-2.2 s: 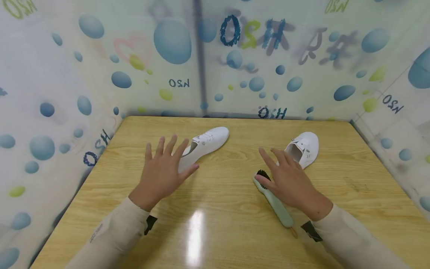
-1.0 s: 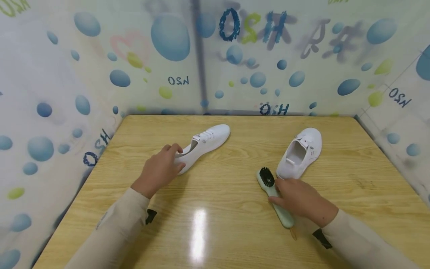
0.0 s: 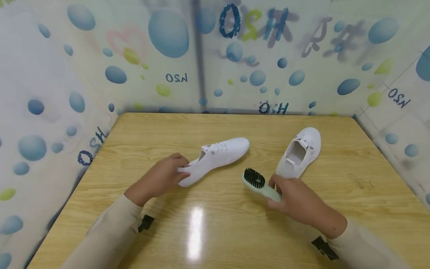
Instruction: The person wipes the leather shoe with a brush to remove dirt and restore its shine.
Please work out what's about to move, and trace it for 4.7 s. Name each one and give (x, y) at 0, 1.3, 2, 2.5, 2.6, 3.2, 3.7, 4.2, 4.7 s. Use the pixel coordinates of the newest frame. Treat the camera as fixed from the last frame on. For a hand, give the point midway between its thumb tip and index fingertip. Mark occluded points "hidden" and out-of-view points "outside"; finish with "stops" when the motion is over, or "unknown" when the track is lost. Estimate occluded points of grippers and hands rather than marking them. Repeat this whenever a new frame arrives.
white leather shoe: (215, 158) (238, 195) (239, 182) (237, 180) stops
pale green shoe brush: (270, 193) (242, 185) (223, 186) (238, 186) (238, 187) (224, 185) (244, 188) (242, 190) (226, 187)
left hand: (186, 173) (204, 189) (201, 193) stops
right hand: (264, 195) (237, 186) (222, 187) (236, 188) (238, 189) (223, 188) (245, 191) (244, 191) (228, 188)

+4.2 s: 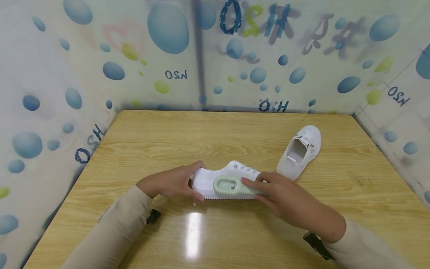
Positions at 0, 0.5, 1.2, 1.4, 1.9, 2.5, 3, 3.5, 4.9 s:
pale green shoe brush: (245, 188) (228, 185) (239, 186) (249, 186) (241, 187) (237, 183) (251, 185) (236, 182) (249, 181)
right hand: (245, 189) (229, 186) (240, 188) (250, 188) (241, 189) (237, 185) (251, 187) (237, 184) (247, 184)

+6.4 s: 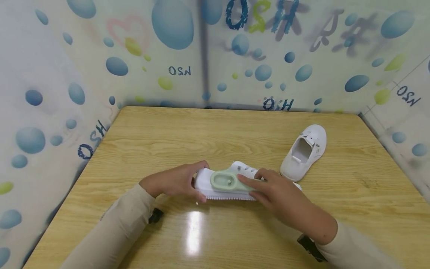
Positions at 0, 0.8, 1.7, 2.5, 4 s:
pale green shoe brush: (241, 184) (227, 183) (231, 184) (236, 185) (245, 185)
right hand: (242, 187) (228, 187) (231, 186) (236, 188) (245, 188)

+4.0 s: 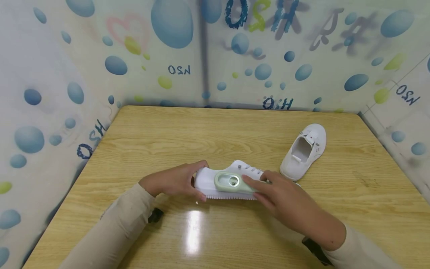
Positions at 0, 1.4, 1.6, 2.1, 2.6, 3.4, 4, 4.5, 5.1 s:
pale green shoe brush: (245, 185) (244, 184) (251, 184) (252, 183) (250, 179) (272, 179) (244, 185) (246, 185) (266, 187)
right hand: (245, 187) (245, 186) (252, 186) (253, 186) (249, 182) (273, 182) (242, 187) (245, 186) (264, 188)

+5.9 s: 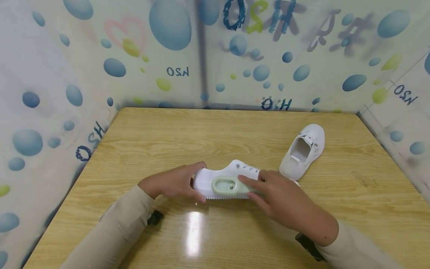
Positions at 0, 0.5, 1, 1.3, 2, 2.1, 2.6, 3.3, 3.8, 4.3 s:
pale green shoe brush: (242, 188) (236, 187) (230, 186) (226, 184) (226, 183) (227, 183) (245, 181) (259, 180) (245, 181) (263, 183)
right hand: (240, 188) (234, 187) (227, 186) (223, 185) (223, 183) (224, 183) (242, 182) (255, 183) (242, 183) (260, 185)

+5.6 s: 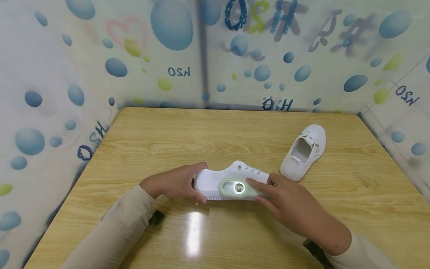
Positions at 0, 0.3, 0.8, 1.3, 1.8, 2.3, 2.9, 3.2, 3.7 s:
white leather shoe: (242, 179) (241, 179) (239, 183) (236, 183) stops
pale green shoe brush: (250, 191) (262, 189) (280, 183) (292, 184) (285, 187) (267, 190) (264, 191) (273, 190) (291, 189)
left hand: (204, 190) (204, 190) (199, 189) (196, 186) stops
right hand: (248, 192) (260, 191) (280, 185) (293, 186) (284, 188) (267, 191) (262, 193) (272, 192) (290, 189)

